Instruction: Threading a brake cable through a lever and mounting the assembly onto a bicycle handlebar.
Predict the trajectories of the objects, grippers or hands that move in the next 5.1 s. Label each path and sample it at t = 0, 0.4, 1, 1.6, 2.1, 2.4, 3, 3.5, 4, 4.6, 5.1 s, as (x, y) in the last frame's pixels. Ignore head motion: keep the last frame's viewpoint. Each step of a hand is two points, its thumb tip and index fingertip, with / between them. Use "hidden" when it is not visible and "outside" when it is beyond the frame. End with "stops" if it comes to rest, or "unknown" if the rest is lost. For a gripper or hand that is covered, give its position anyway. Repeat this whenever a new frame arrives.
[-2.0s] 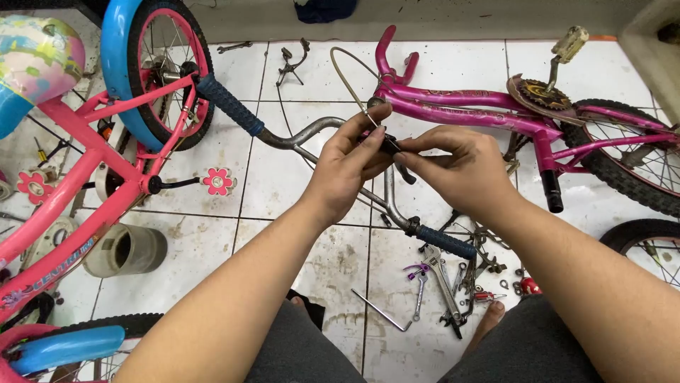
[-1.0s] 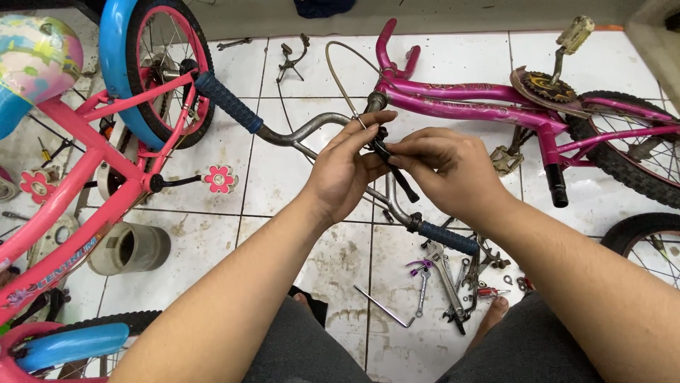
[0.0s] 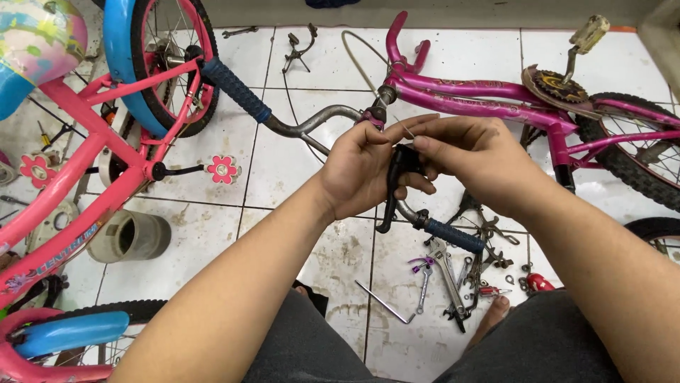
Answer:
black brake lever: (401, 170) (390, 172) (390, 164) (391, 170) (403, 156) (402, 157) (402, 170) (400, 161) stops
brake cable with beige housing: (345, 41) (334, 50) (330, 50) (332, 47) (325, 53) (326, 49) (332, 49) (330, 47) (330, 51) (330, 53) (328, 46)
left hand: (382, 135)/(437, 119) (375, 130)/(429, 113) (382, 140)/(420, 101) (402, 133)/(417, 128) (396, 142)/(391, 135) (395, 145)/(389, 136) (395, 156)/(393, 137) (393, 155)/(387, 137) (391, 162)/(391, 139) (392, 154)/(390, 137) (392, 150)/(389, 140)
right hand: (422, 148)/(410, 144) (412, 170)/(406, 155) (392, 176)/(409, 139) (393, 175)/(401, 148) (404, 149)/(403, 127) (412, 154)/(403, 127) (412, 159)/(398, 139) (408, 160)/(398, 128) (409, 167)/(401, 126) (409, 164)/(406, 123) (403, 164)/(404, 122)

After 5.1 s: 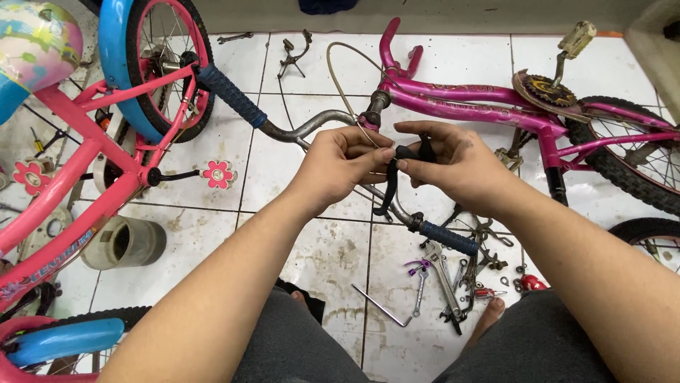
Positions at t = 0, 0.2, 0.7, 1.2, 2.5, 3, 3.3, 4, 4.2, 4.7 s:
black brake lever: (401, 162) (401, 161) (400, 162) (399, 161) (405, 170) (404, 158) (401, 157) (403, 137) stops
brake cable with beige housing: (327, 52) (328, 53) (329, 54) (334, 51) (329, 54) (322, 54) (321, 53) (319, 61) (318, 66) (325, 68)
left hand: (390, 153)/(387, 143) (391, 154)/(388, 141) (392, 156)/(386, 141) (391, 157)/(386, 141) (393, 162)/(390, 147) (390, 152)/(386, 137) (388, 152)/(384, 140) (392, 152)/(382, 141) (392, 152)/(379, 132) (399, 167)/(390, 136)
right hand: (401, 167)/(401, 126) (403, 167)/(402, 125) (407, 168)/(400, 131) (408, 166)/(399, 133) (399, 193)/(390, 141) (388, 179)/(393, 135) (384, 180)/(390, 129) (399, 169)/(421, 97) (396, 165)/(415, 102) (406, 152)/(418, 110)

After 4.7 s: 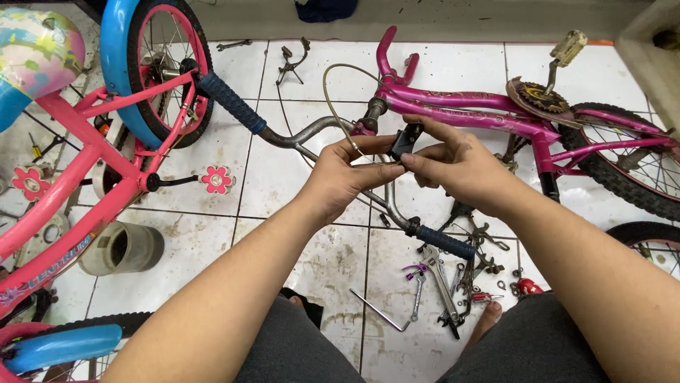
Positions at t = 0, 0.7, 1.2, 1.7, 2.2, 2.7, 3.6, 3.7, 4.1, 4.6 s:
black brake lever: (404, 144) (409, 147) (411, 141) (411, 145) (410, 144) (419, 135) (412, 142) (412, 141) (413, 149) (413, 158)
brake cable with beige housing: (324, 74) (324, 79) (319, 83) (329, 69) (324, 75) (323, 80) (320, 82) (322, 84) (322, 84) (325, 95)
left hand: (397, 172)/(388, 141) (391, 166)/(386, 148) (397, 154)/(387, 147) (398, 158)/(377, 135) (402, 164)/(381, 142) (342, 118)/(362, 119) (339, 119)/(299, 109) (363, 116)/(325, 80) (400, 168)/(395, 151) (393, 178)/(395, 168)
right hand: (404, 157)/(416, 116) (411, 151)/(410, 121) (413, 142)/(419, 114) (412, 148)/(416, 117) (411, 147)/(414, 117) (421, 137)/(426, 108) (417, 148)/(418, 118) (417, 147)/(417, 117) (418, 161)/(415, 124) (417, 169)/(410, 132)

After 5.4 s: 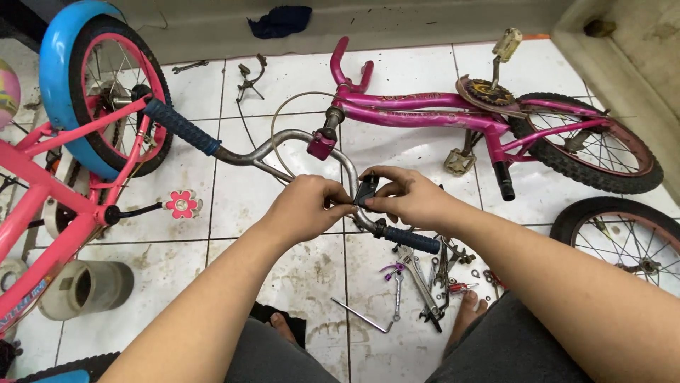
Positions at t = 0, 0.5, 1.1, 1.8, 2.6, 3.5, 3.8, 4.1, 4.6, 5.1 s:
black brake lever: (365, 193) (369, 183) (373, 171) (373, 168) (377, 160) (370, 167) (371, 169) (369, 169) (368, 163) (368, 163)
brake cable with beige housing: (277, 111) (271, 113) (263, 112) (267, 122) (258, 113) (252, 114) (255, 115) (256, 113) (257, 110) (258, 102)
left hand: (348, 213)/(346, 207) (351, 200)/(348, 196) (351, 188)/(355, 181) (352, 190)/(353, 184) (346, 177)/(349, 172) (343, 179)/(346, 174) (346, 184)/(349, 177) (347, 184)/(348, 175) (353, 178)/(353, 168) (358, 180)/(356, 164)
right hand: (370, 204)/(368, 178) (377, 194)/(369, 162) (379, 183)/(372, 153) (380, 183)/(371, 146) (380, 176)/(369, 145) (377, 183)/(362, 157) (375, 182)/(362, 156) (374, 183)/(359, 156) (373, 176)/(367, 136) (372, 181)/(366, 141)

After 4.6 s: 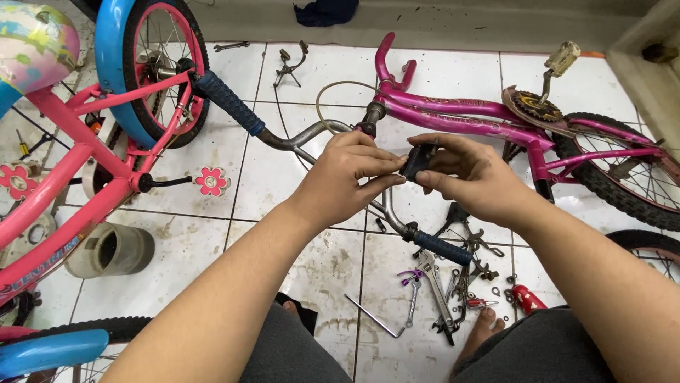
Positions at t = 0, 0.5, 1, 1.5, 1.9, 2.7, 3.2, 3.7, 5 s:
left hand: (398, 177)/(400, 167) (403, 179)/(404, 163) (395, 180)/(399, 172) (385, 187)/(387, 179) (394, 187)/(391, 179) (395, 174)/(392, 169) (397, 171)/(397, 167) (402, 173)/(402, 171) (405, 170)/(406, 167)
right hand: (420, 178)/(417, 136) (419, 182)/(414, 140) (417, 184)/(409, 140) (419, 179)/(409, 141) (417, 180)/(406, 141) (416, 169)/(409, 137) (418, 155)/(415, 144) (428, 143)/(429, 142) (433, 146)/(434, 136)

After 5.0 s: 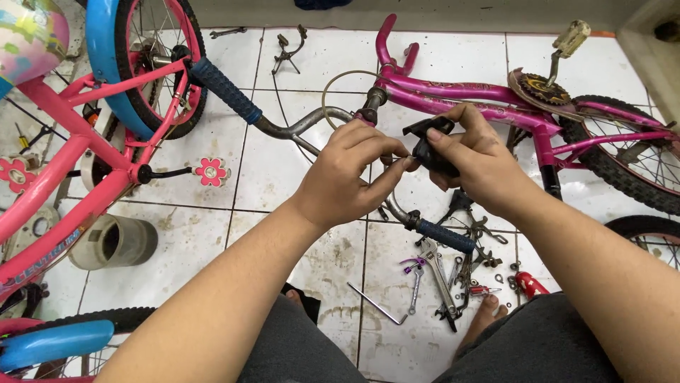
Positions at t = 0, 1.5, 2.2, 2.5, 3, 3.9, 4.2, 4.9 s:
left hand: (406, 158)/(407, 154) (400, 158)/(398, 140) (403, 162)/(403, 155) (400, 158)/(398, 139) (399, 151)/(404, 153) (393, 157)/(393, 152) (395, 161)/(396, 157) (393, 167)/(402, 164)
right hand: (435, 132)/(436, 122) (423, 156)/(420, 131) (420, 155)/(414, 124) (421, 152)/(417, 123) (425, 151)/(418, 124) (419, 156)/(417, 128) (419, 146)/(416, 132) (416, 162)/(413, 141)

